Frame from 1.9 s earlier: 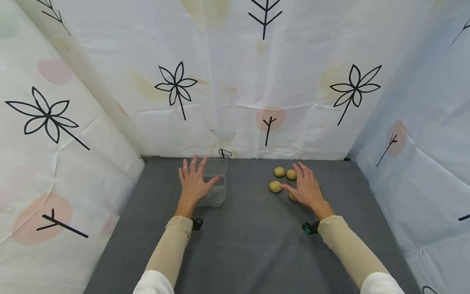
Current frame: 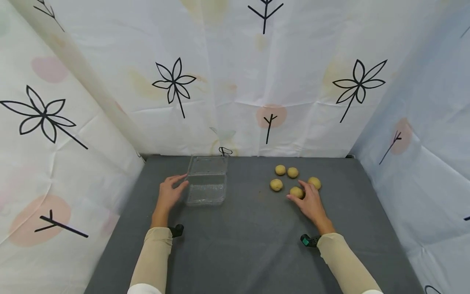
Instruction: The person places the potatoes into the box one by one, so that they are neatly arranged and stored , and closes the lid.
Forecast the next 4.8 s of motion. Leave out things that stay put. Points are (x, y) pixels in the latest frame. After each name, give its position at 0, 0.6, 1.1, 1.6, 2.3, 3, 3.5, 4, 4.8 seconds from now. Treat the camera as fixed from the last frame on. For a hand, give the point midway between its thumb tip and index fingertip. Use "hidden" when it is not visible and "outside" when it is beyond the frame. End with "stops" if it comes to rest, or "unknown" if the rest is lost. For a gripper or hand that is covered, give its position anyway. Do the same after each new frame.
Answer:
yellow potato: (296, 193) (296, 193) (297, 193) (297, 193) (296, 194) (299, 190) (296, 186) (290, 181) (275, 181)
left hand: (185, 179) (182, 181) (181, 185) (182, 187) stops
right hand: (294, 190) (295, 191) (295, 192) (295, 192) (295, 192) (297, 187) (295, 184) (288, 179) (273, 180)

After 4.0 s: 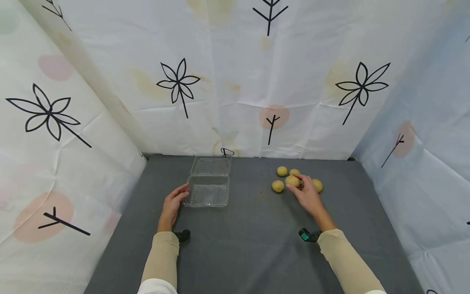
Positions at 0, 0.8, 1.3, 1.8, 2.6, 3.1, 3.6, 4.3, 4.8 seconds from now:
yellow potato: (292, 182) (277, 181) (268, 181) (258, 183) (239, 188) (230, 184) (223, 185) (215, 186) (211, 184)
right hand: (290, 180) (275, 181) (265, 182) (255, 184) (235, 189) (226, 184) (219, 185) (211, 185) (207, 184)

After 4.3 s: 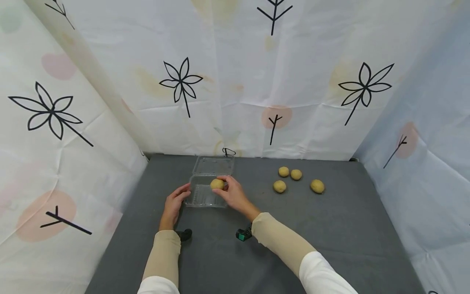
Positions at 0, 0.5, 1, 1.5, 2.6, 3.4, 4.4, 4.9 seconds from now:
yellow potato: (217, 185) (213, 184) (209, 182) (203, 186) (198, 187) stops
right hand: (213, 185) (209, 184) (204, 182) (199, 185) (202, 187) (201, 180) (211, 175) (218, 175)

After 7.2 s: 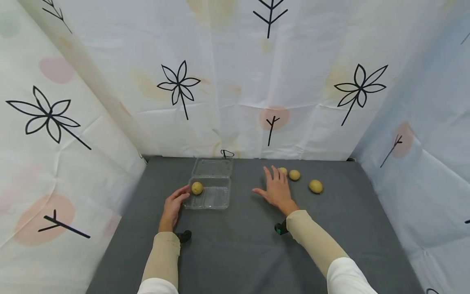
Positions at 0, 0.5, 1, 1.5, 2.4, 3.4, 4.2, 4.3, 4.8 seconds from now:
yellow potato: (277, 187) (277, 187) (277, 187) (277, 187) (278, 186) (272, 181) (259, 179) (258, 179) (253, 180)
right hand: (259, 179) (266, 182) (271, 183) (274, 186) (275, 185) (269, 179) (256, 178) (255, 178) (249, 179)

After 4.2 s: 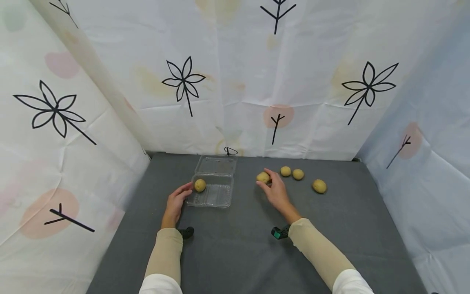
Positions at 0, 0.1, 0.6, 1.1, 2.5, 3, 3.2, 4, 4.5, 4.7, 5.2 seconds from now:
yellow potato: (263, 178) (262, 178) (256, 179) (248, 181) (216, 189) (210, 190) (207, 190) (202, 193) (202, 194) stops
right hand: (260, 176) (259, 177) (253, 177) (244, 181) (213, 189) (206, 189) (204, 189) (199, 192) stops

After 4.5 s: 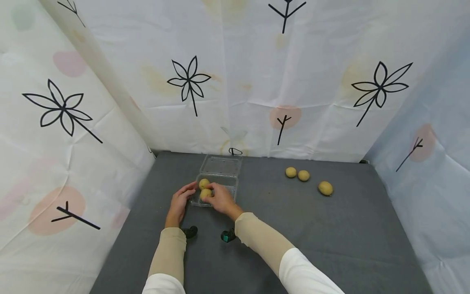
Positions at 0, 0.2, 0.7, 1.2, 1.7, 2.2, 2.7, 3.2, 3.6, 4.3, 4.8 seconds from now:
right hand: (203, 194) (203, 194) (204, 193) (205, 194) (210, 192) (216, 191) unknown

